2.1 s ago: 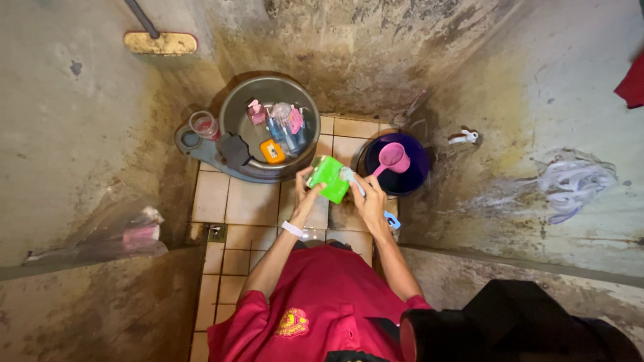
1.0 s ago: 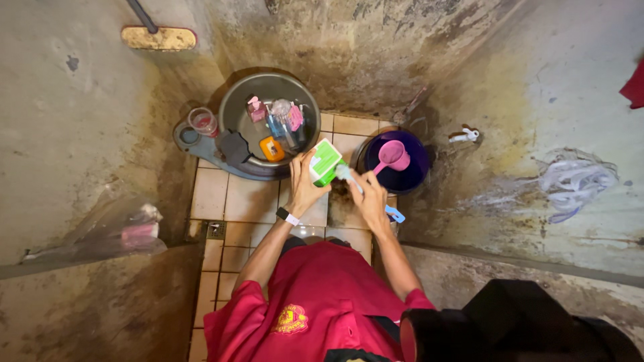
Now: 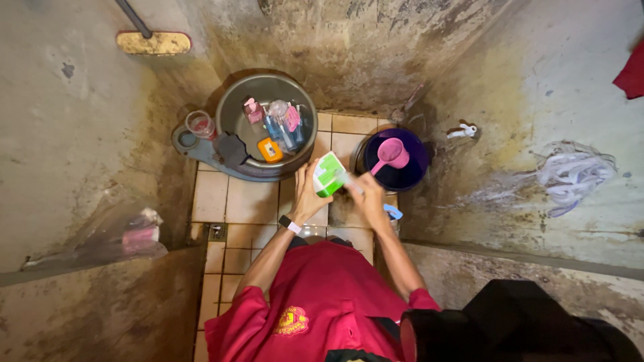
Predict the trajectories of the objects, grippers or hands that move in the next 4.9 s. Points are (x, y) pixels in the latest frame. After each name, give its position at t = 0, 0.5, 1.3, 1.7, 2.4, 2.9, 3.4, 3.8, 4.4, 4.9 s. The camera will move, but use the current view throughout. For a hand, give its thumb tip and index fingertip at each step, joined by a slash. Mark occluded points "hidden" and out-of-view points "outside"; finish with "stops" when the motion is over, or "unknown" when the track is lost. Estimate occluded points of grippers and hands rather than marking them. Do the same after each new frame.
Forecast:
green and white plastic container: (329, 174) (334, 180) (331, 182) (330, 181) (325, 178) (326, 178) (343, 189) (329, 178) (332, 177) (336, 183)
blue-handled scrub brush: (368, 195) (365, 188) (362, 194) (366, 188) (363, 202) (366, 198) (362, 197) (368, 198) (362, 207) (360, 201)
left hand: (330, 197)/(317, 159) (332, 203)/(319, 161) (332, 205)/(315, 164) (331, 206)/(312, 166) (329, 197)/(303, 163) (331, 197)/(298, 163) (339, 215)/(323, 174) (334, 202)/(310, 167) (333, 200)/(310, 166) (337, 207)/(322, 170)
right hand: (348, 185)/(349, 177) (350, 175)/(351, 166) (344, 178)/(345, 171) (351, 170)/(353, 163) (345, 191)/(346, 181) (358, 176)/(356, 172) (364, 173)/(360, 172) (351, 187)/(352, 181) (343, 196)/(347, 195) (342, 191)/(346, 186)

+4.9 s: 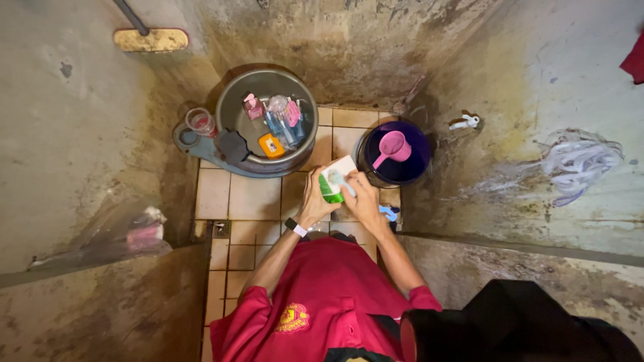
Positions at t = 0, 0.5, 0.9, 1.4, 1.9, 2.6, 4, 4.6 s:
left hand: (339, 203)/(322, 166) (337, 205)/(321, 167) (335, 205)/(322, 168) (333, 203)/(320, 170) (333, 202)/(314, 167) (334, 201)/(313, 167) (339, 196)/(313, 158) (337, 194)/(310, 160)
right hand: (343, 187)/(347, 182) (343, 179)/(347, 174) (341, 182)/(344, 176) (341, 181)/(346, 179) (339, 184)/(343, 180) (347, 187)/(351, 185) (355, 180)/(353, 172) (353, 182)/(356, 179)

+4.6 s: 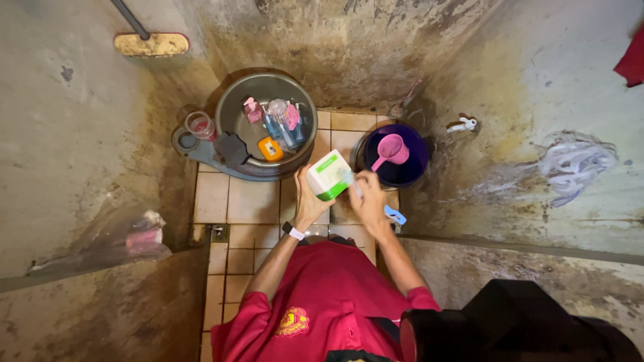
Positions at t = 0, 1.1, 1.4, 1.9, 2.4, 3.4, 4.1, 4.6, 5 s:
blue-handled scrub brush: (370, 197) (367, 206) (381, 200) (372, 203) (376, 205) (377, 208) (370, 214) (362, 213) (363, 209)
left hand: (335, 198)/(308, 164) (337, 196)/(305, 168) (334, 201)/(308, 169) (333, 200)/(307, 169) (334, 205)/(311, 171) (333, 201)/(317, 171) (335, 202)/(315, 173) (342, 202)/(314, 172) (335, 204)/(320, 174)
right hand: (351, 185)/(353, 182) (350, 195)/(355, 197) (365, 186)/(369, 185) (354, 200)/(349, 191) (358, 204)/(353, 198) (354, 211)/(350, 202) (352, 211)/(353, 209) (347, 214)/(346, 208) (350, 212)/(348, 205)

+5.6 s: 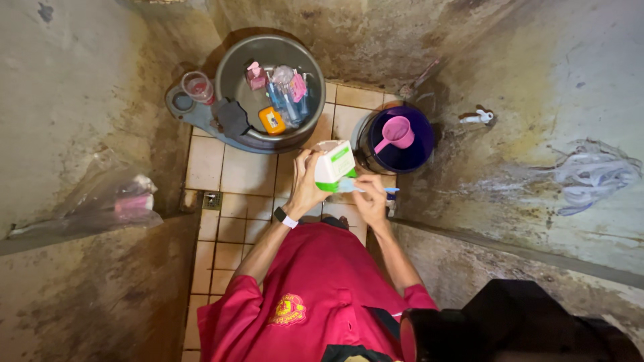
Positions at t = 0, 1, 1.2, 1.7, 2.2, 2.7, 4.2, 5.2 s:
blue-handled scrub brush: (367, 188) (376, 192) (366, 192) (367, 191) (376, 188) (379, 190) (366, 197) (358, 178)
left hand: (335, 188)/(321, 152) (337, 184)/(317, 149) (340, 184)/(319, 150) (336, 184)/(309, 151) (333, 187)/(308, 155) (338, 188)/(311, 155) (336, 187)/(309, 153) (340, 194)/(309, 147)
right hand: (354, 189)/(355, 182) (364, 187)/(365, 178) (353, 192)/(354, 185) (354, 190)/(354, 183) (363, 186)/(363, 180) (366, 185)/(365, 177) (350, 193)/(350, 190) (358, 170)/(360, 160)

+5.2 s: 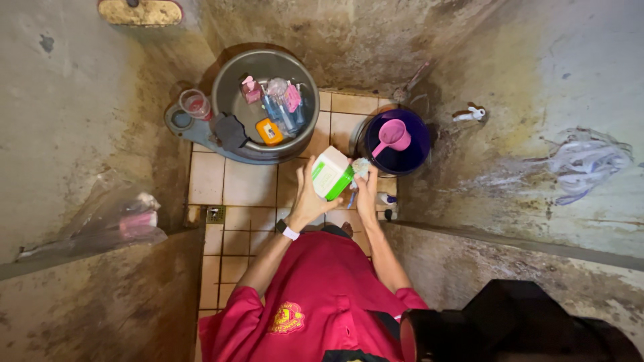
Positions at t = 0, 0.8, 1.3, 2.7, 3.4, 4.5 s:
green and white plastic container: (332, 174) (332, 168) (328, 171) (329, 172) (333, 178) (333, 188)
blue-handled scrub brush: (357, 183) (366, 190) (370, 192) (372, 193) (378, 185) (371, 196)
left hand: (340, 199)/(307, 155) (340, 191)/(314, 153) (332, 194)/(308, 158) (333, 196)/(308, 160) (330, 201)/(311, 161) (327, 210)/(323, 167)
right hand: (357, 175)/(359, 165) (347, 194)/(345, 187) (359, 187)/(358, 179) (359, 185)/(362, 175) (362, 177)/(361, 167) (353, 200)/(347, 188)

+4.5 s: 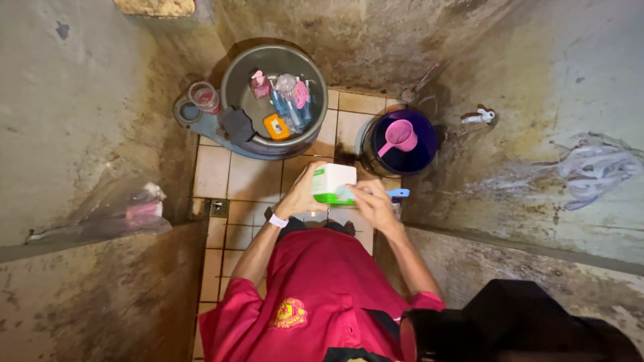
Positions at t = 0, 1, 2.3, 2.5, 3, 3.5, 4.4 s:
green and white plastic container: (334, 184) (336, 187) (340, 169) (346, 170) (351, 175) (365, 170) (334, 176)
blue-handled scrub brush: (372, 193) (372, 185) (369, 189) (390, 180) (386, 189) (379, 191) (374, 189)
left hand: (327, 207)/(324, 163) (330, 210)/(326, 167) (339, 193)/(329, 150) (340, 193)/(328, 149) (346, 199)/(340, 154) (355, 198)/(352, 150) (326, 171)/(328, 149)
right hand: (354, 196)/(348, 185) (357, 180)/(356, 170) (353, 177)/(359, 165) (376, 166)/(381, 159) (373, 169)/(378, 160) (386, 163)/(381, 153) (362, 175)/(362, 164)

